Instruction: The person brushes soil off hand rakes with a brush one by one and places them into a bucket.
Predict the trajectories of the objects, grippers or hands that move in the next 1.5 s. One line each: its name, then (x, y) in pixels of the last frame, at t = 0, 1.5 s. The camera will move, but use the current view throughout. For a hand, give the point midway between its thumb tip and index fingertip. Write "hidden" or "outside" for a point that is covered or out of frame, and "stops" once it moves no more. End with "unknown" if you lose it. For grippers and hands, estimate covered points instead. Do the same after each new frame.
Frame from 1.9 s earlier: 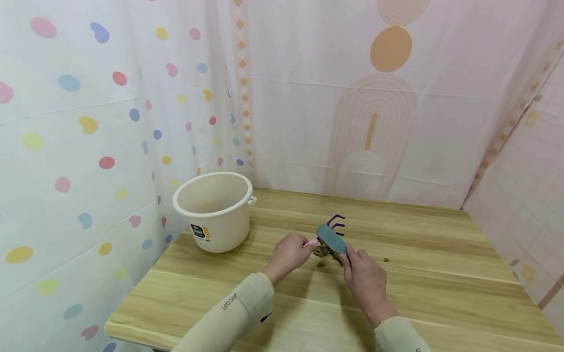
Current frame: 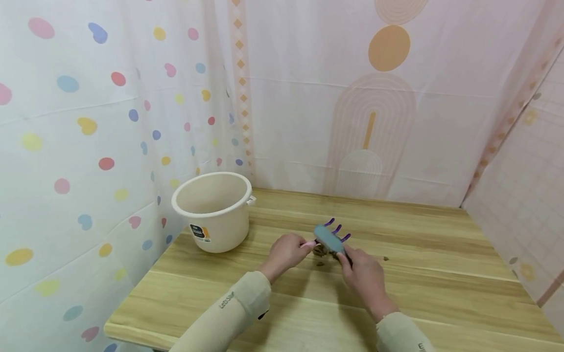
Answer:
blue-gray brush: (332, 242) (361, 244)
right hand: (329, 249) (354, 252)

